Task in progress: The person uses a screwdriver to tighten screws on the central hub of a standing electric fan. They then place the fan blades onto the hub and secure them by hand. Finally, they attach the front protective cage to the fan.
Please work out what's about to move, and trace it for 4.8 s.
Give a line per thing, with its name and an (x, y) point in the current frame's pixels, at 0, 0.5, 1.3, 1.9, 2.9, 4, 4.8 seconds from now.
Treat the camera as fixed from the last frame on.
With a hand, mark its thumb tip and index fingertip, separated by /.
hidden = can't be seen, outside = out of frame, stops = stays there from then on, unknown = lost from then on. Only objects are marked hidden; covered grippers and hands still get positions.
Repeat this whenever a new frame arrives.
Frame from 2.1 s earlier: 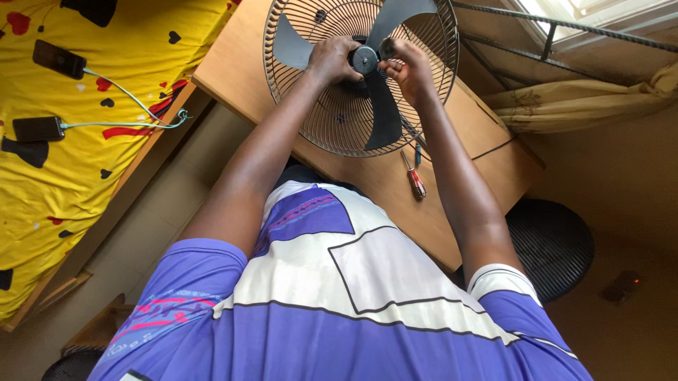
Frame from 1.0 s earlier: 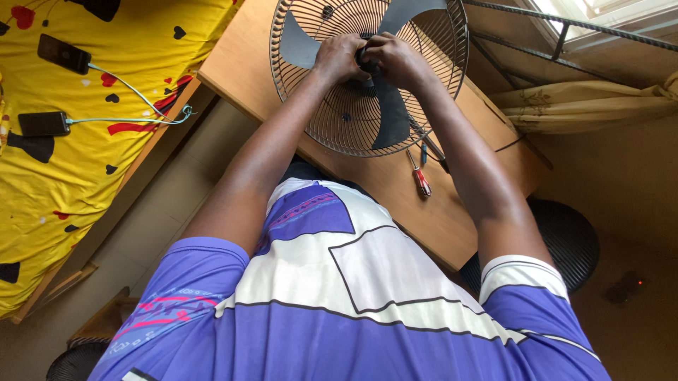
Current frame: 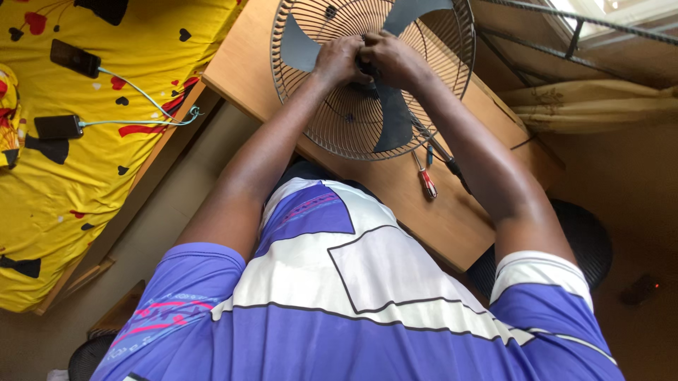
right hand: (367, 73)/(362, 60) (375, 73)/(371, 49) (367, 73)/(365, 50) (376, 76)/(367, 61) (368, 66)/(361, 49) (376, 64)/(380, 56) (366, 65)/(373, 55)

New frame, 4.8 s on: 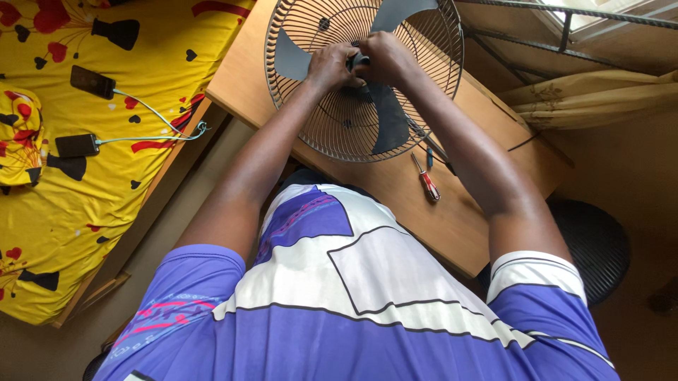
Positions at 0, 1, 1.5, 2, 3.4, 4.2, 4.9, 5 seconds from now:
black round fan blade cap: (358, 62) (356, 62) (355, 61) (355, 59) (385, 70) (385, 70) hidden hidden
left hand: (362, 86)/(356, 65) (362, 84)/(355, 59) (360, 80)/(351, 51) (361, 79)/(353, 48) (198, 287)/(204, 291) (150, 342)/(148, 333) outside outside
right hand: (361, 70)/(368, 60) (363, 66)/(355, 57) (362, 68)/(358, 52) (358, 64)/(359, 49) (391, 107)/(395, 110) (166, 362)/(155, 361) outside outside

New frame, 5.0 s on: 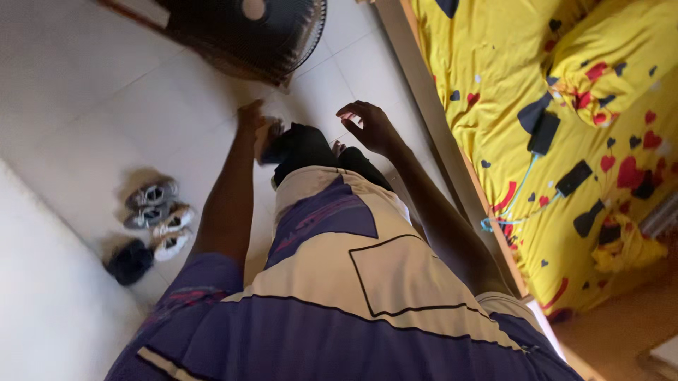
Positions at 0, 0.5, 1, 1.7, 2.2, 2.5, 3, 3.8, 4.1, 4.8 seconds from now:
front wire fan cage with orange badge: (253, 10) (259, 18) outside outside outside outside outside outside outside outside
left hand: (261, 101)/(256, 99) (266, 84)/(262, 84) (438, 27)/(433, 18) outside outside outside outside outside outside outside
right hand: (344, 121)/(341, 116) (408, 128)/(407, 122) (558, 147)/(558, 141) outside (656, 346)/(638, 339) outside outside (654, 313)/(674, 297) (647, 324)/(667, 306) outside

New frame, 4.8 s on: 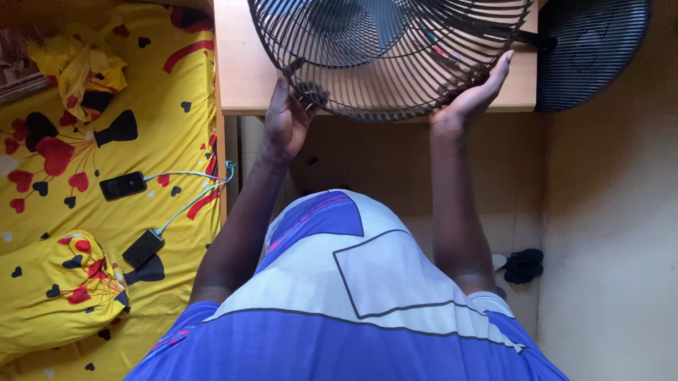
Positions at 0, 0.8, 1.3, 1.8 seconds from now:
front wire fan cage with orange badge: (381, 21) (336, 15) (319, 10) outside
left hand: (279, 74)/(301, 61) (235, 46)/(252, 31) (194, 31)/(212, 11) (189, 22)/(205, 13)
right hand: (513, 58)/(497, 38) (461, 63)/(432, 59) outside outside

